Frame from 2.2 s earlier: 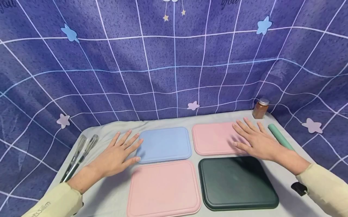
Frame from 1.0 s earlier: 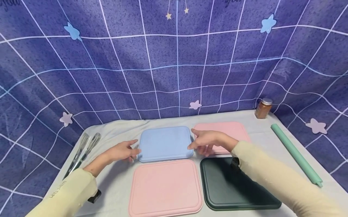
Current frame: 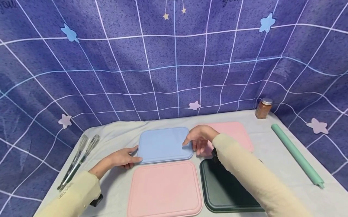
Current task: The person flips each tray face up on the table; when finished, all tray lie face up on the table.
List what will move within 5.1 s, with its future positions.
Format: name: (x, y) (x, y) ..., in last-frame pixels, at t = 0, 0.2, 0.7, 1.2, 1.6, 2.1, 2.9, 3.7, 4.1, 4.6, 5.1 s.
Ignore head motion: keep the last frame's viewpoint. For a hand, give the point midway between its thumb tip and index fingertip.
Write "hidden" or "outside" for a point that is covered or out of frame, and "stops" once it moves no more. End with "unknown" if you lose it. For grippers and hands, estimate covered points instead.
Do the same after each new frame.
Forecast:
light blue plastic tray: (164, 145) (164, 145) (163, 145) (162, 145) (162, 145) (161, 143) (157, 137) (160, 133) (160, 132) (161, 131) (162, 133)
left hand: (136, 152) (136, 152) (134, 151) (134, 151) (133, 150) (132, 145) (130, 132) (134, 126) (137, 123) (139, 122) (140, 123)
right hand: (185, 148) (185, 148) (185, 140) (185, 141) (185, 141) (184, 141) (180, 140) (180, 140) (180, 140) (180, 141) (155, 112)

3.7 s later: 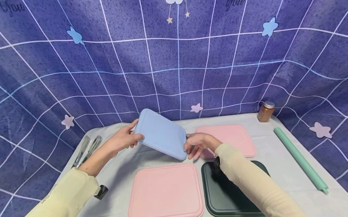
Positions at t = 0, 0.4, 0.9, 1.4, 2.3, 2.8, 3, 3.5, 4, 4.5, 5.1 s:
light blue plastic tray: (162, 135) (163, 134) (163, 133) (165, 135) (168, 136) (172, 135) (174, 133) (183, 129) (187, 130) (178, 131) (175, 134)
left hand: (137, 127) (139, 125) (141, 124) (143, 124) (148, 123) (155, 125) (159, 130) (153, 139) (149, 145) (144, 141) (144, 142)
right hand: (182, 142) (182, 142) (182, 143) (157, 114) (148, 111) (153, 110) (157, 108) (170, 98) (193, 102) (194, 109) (193, 111)

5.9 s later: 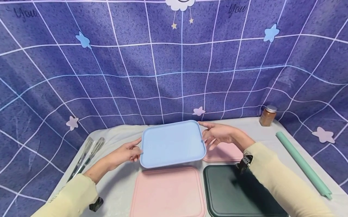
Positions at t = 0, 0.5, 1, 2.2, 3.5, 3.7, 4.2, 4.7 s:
light blue plastic tray: (173, 145) (172, 146) (170, 148) (168, 151) stops
left hand: (140, 144) (139, 144) (138, 147) (137, 149) stops
right hand: (196, 130) (196, 133) (195, 138) (192, 144) stops

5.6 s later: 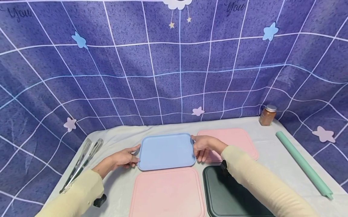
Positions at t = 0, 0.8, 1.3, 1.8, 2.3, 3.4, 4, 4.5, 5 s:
left hand: (137, 152) (137, 152) (137, 152) (135, 146) (168, 136) (196, 148) stops
right hand: (190, 144) (190, 145) (190, 145) (191, 142) (235, 139) (245, 142) stops

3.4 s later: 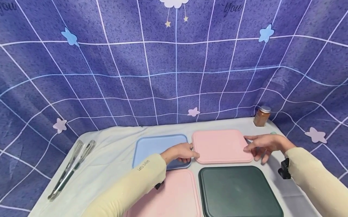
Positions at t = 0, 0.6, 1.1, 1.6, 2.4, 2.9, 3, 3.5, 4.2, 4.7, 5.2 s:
left hand: (192, 149) (192, 149) (192, 148) (192, 147) (190, 143) (192, 140) (192, 139) (194, 137) (196, 135) stops
right hand: (240, 143) (243, 145) (243, 145) (242, 145) (239, 145) (238, 145) (238, 145) (237, 146) (237, 146) (214, 122) (194, 124)

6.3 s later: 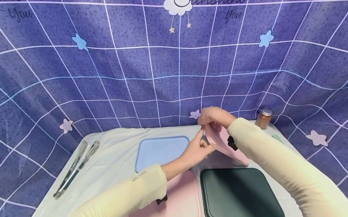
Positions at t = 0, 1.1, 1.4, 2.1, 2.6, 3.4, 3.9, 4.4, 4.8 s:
pink plastic tray: (224, 143) (240, 131) (238, 137) (235, 143) (231, 141) (226, 146) (224, 148) stops
left hand: (206, 134) (197, 146) (195, 144) (196, 146) (194, 142) (192, 144) (192, 146) stops
right hand: (201, 123) (249, 103) (251, 113) (251, 122) (248, 123) (246, 138) (243, 141) (242, 142) (242, 143)

